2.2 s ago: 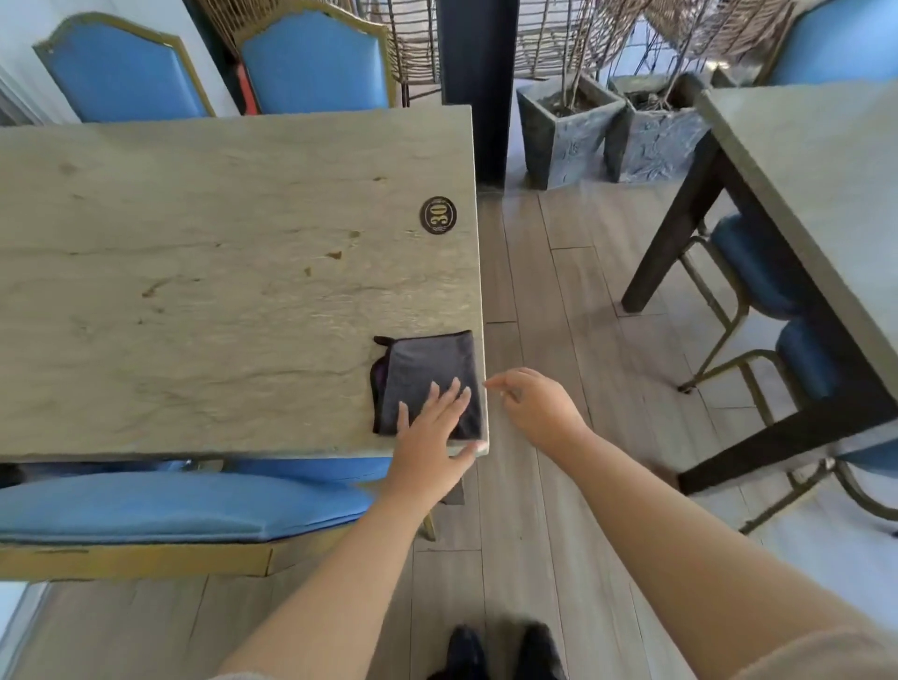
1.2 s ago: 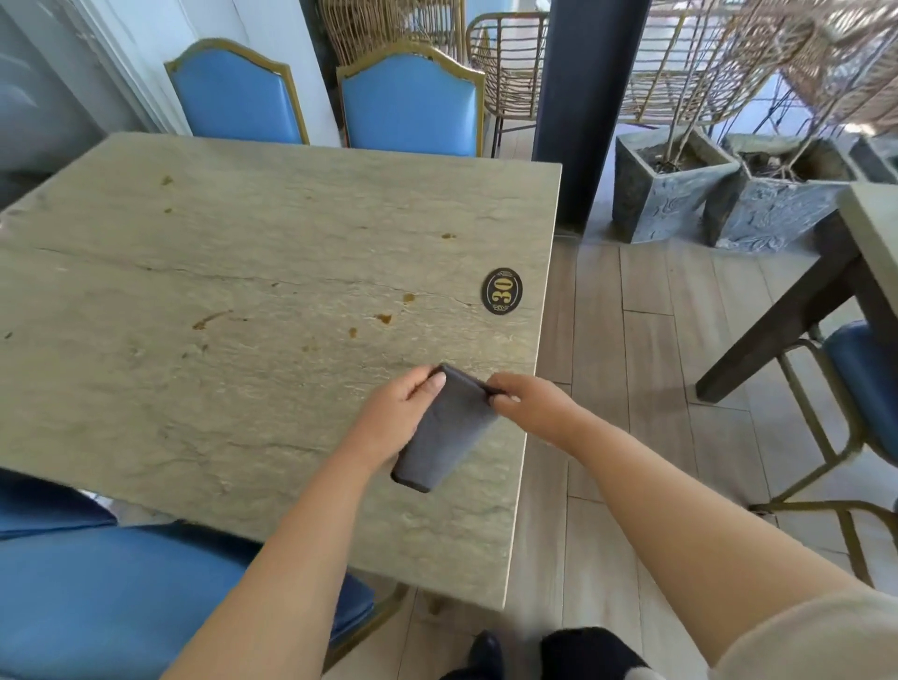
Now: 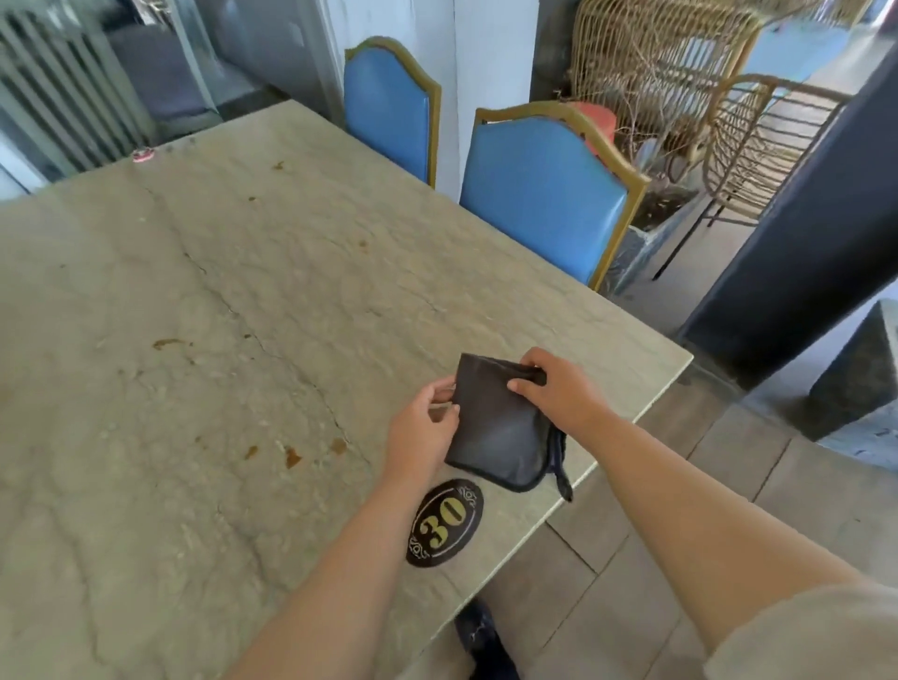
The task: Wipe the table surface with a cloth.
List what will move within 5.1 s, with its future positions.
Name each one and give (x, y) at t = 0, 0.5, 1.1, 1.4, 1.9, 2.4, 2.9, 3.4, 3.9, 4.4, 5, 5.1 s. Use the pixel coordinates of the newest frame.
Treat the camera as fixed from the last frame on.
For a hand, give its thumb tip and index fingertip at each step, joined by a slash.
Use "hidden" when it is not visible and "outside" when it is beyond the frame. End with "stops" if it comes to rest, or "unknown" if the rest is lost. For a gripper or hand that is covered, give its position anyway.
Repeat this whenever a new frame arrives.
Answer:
dark gray folded cloth: (502, 422) (524, 367) (491, 343) (514, 449) (589, 406) (623, 383) (542, 342) (447, 327) (429, 338) (485, 358) (551, 314) (529, 300)
left hand: (453, 404)/(455, 377) (422, 414)/(406, 383) (415, 401)/(394, 377) (421, 391)/(402, 381) (500, 366)/(477, 353) (522, 369)/(484, 346) (510, 369)/(475, 344) (404, 364)/(368, 353) (392, 351)/(357, 348) (389, 342)/(368, 351) (484, 327)/(446, 322) (484, 327)/(447, 322)
right hand: (512, 378)/(516, 373) (486, 379)/(486, 339) (462, 356)/(451, 321) (516, 487)/(472, 459) (579, 436)/(545, 401) (607, 405)/(578, 369) (531, 363)/(501, 339) (443, 343)/(411, 336) (439, 356)/(400, 352) (504, 377)/(462, 378) (566, 337)/(525, 328) (539, 319)/(501, 310)

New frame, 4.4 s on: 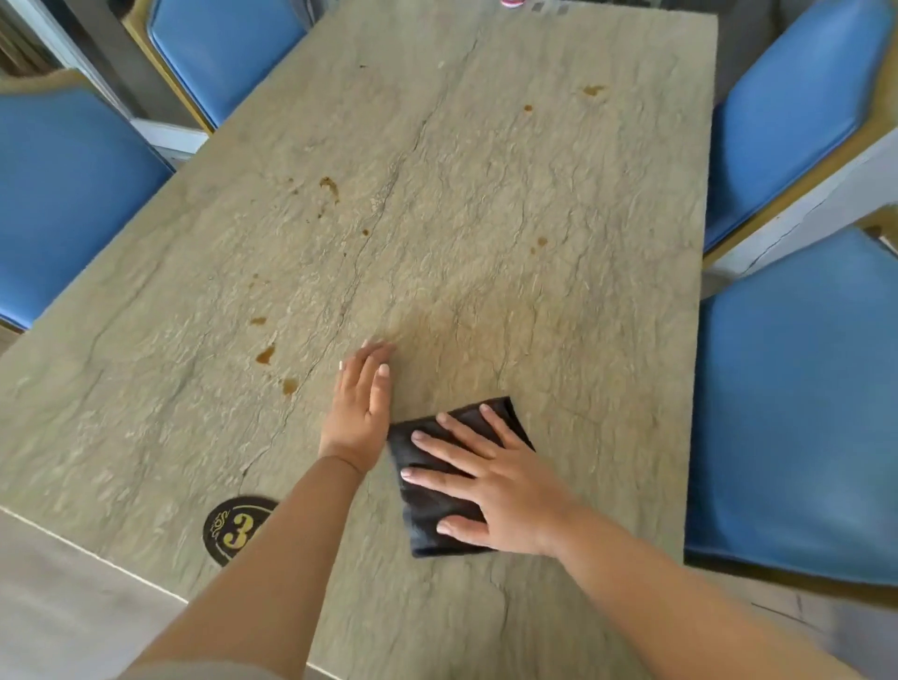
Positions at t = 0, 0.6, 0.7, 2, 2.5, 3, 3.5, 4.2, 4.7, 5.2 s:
dark gray folded cloth: (460, 478) (586, 537) (593, 492) (513, 500) (543, 503) (549, 437) (590, 362) (522, 280) (611, 279) (629, 290)
left hand: (381, 367)/(392, 347) (494, 454)/(478, 404) (494, 455)/(478, 404) (565, 494)/(544, 436) (590, 474)/(558, 428) (591, 414)/(564, 371) (634, 347)/(601, 310) (544, 258)/(506, 241) (639, 273)/(611, 242) (662, 285)/(637, 251)
right hand: (440, 518)/(411, 468) (554, 579)/(527, 511) (558, 523)/(537, 461) (690, 528)/(643, 494) (658, 452)/(625, 420) (629, 319)/(592, 302) (573, 245)/(548, 223) (556, 205)/(534, 198) (563, 207)/(533, 198) (618, 215)/(586, 210)

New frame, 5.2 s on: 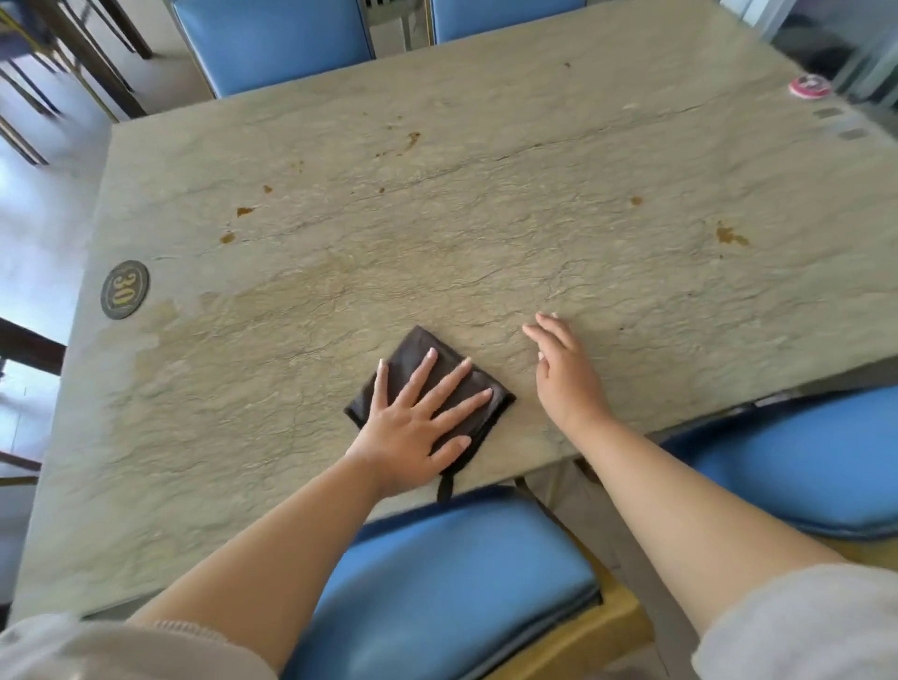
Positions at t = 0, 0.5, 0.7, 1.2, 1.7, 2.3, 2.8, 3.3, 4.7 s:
dark gray folded cloth: (429, 402) (446, 399) (549, 403) (487, 283) (555, 314) (543, 292) (585, 382) (731, 321) (789, 292)
left hand: (467, 433)/(486, 387) (475, 435)/(502, 391) (571, 451)/(608, 411) (536, 268)/(511, 239) (479, 288)/(465, 267) (489, 294)/(461, 265) (491, 296)/(467, 272) (610, 277)/(585, 253) (680, 235)/(648, 226)
right hand: (546, 353)/(526, 322) (614, 367)/(582, 350) (658, 326)/(631, 309) (618, 288)/(611, 260) (536, 321)/(528, 284) (518, 318)/(494, 286) (575, 421)/(534, 384) (731, 361)/(683, 326) (778, 323)/(730, 288)

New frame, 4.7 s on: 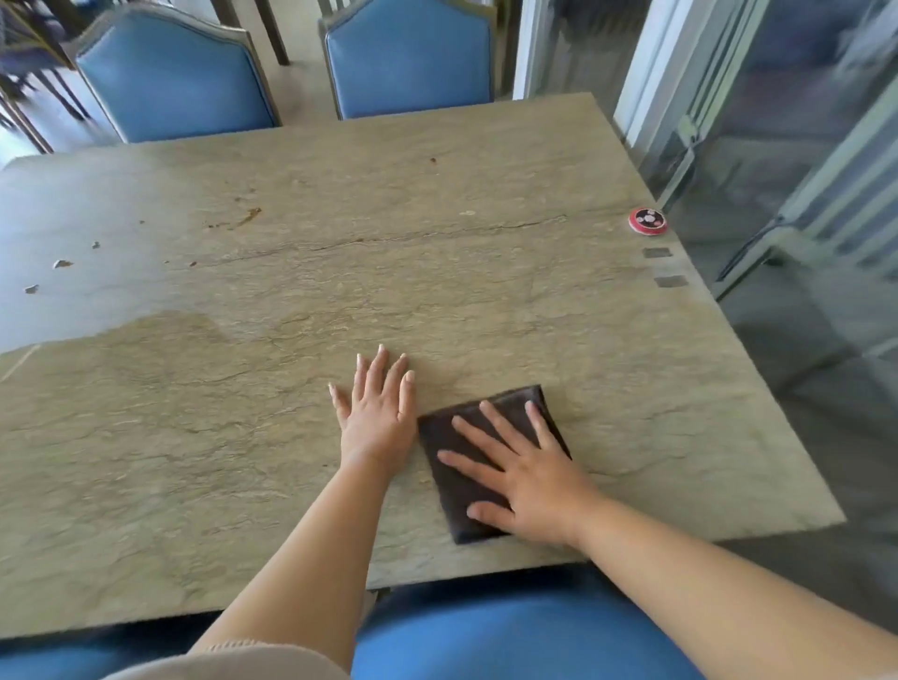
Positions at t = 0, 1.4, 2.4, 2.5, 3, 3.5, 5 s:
dark gray folded cloth: (497, 461) (688, 348) (747, 430) (737, 398) (759, 485) (615, 384) (220, 393)
left hand: (407, 374)/(405, 352) (551, 384)/(547, 341) (639, 419)/(638, 369) (639, 419)/(638, 369) (634, 414)/(635, 370) (464, 401)/(462, 362) (248, 395)/(256, 351)
right hand: (464, 498)/(445, 443) (647, 342)/(663, 312) (709, 428)/(713, 384) (698, 391)/(713, 352) (711, 482)/(728, 438) (563, 387)/(579, 343) (317, 412)/(341, 374)

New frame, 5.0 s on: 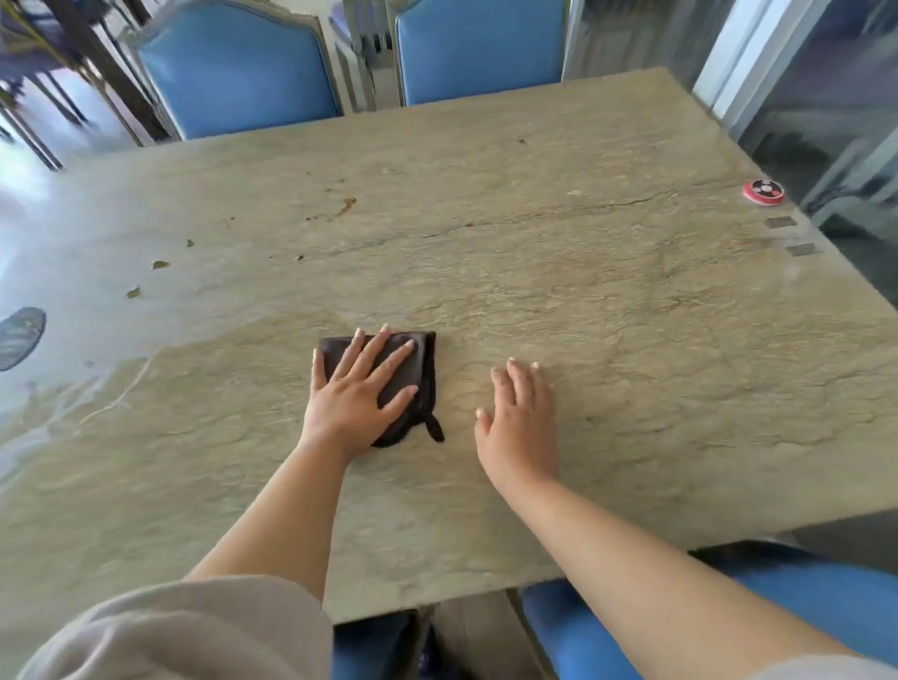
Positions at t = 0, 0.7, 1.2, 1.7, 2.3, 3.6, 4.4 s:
dark gray folded cloth: (379, 386) (219, 464) (124, 490) (27, 493) outside (4, 427) (19, 414)
left hand: (410, 386)/(406, 341) (260, 465)/(254, 412) (140, 510)/(157, 451) (50, 509)/(69, 453) outside outside/(39, 415) (57, 289)/(87, 270)
right hand: (486, 399)/(501, 359) (377, 477)/(384, 438) (246, 473)/(265, 424) (197, 434)/(242, 399) (42, 538)/(63, 475) (7, 538)/(66, 514) outside/(47, 363)

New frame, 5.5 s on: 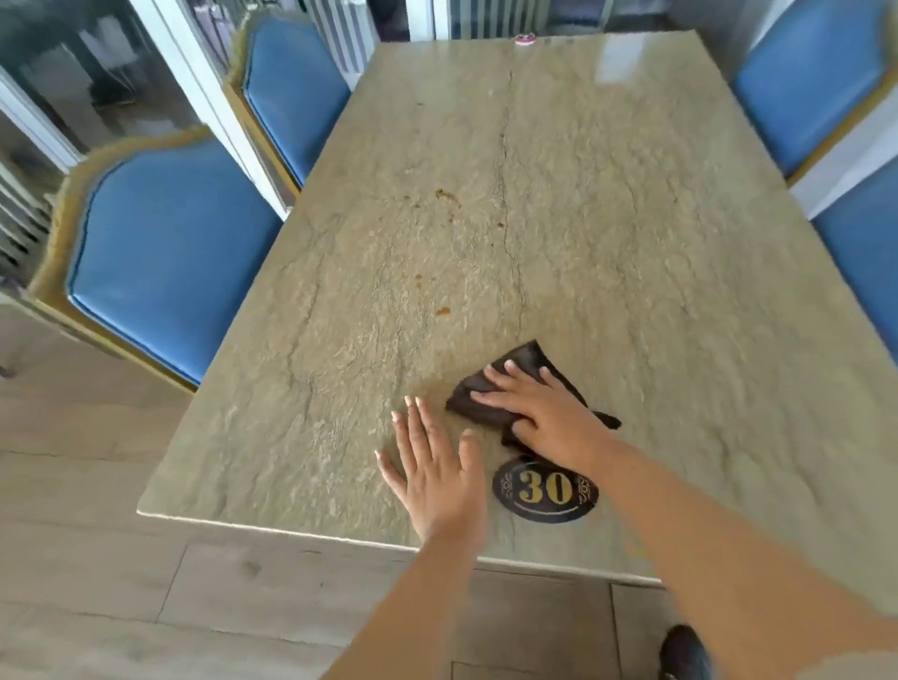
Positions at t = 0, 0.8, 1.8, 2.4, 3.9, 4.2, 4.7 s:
dark gray folded cloth: (519, 398) (438, 393) (337, 435) (283, 427) (365, 349) (341, 370) (447, 328)
left hand: (461, 434)/(419, 394) (313, 427)/(328, 385) (262, 365)/(300, 354) (245, 343)/(285, 353) (356, 378)/(399, 343) (326, 392)/(366, 393) (438, 349)/(488, 343)
right hand: (516, 415)/(475, 378) (389, 395)/(402, 348) (303, 439)/(325, 391) (245, 435)/(270, 389) (352, 431)/(389, 413) (355, 432)/(392, 414) (401, 390)/(445, 377)

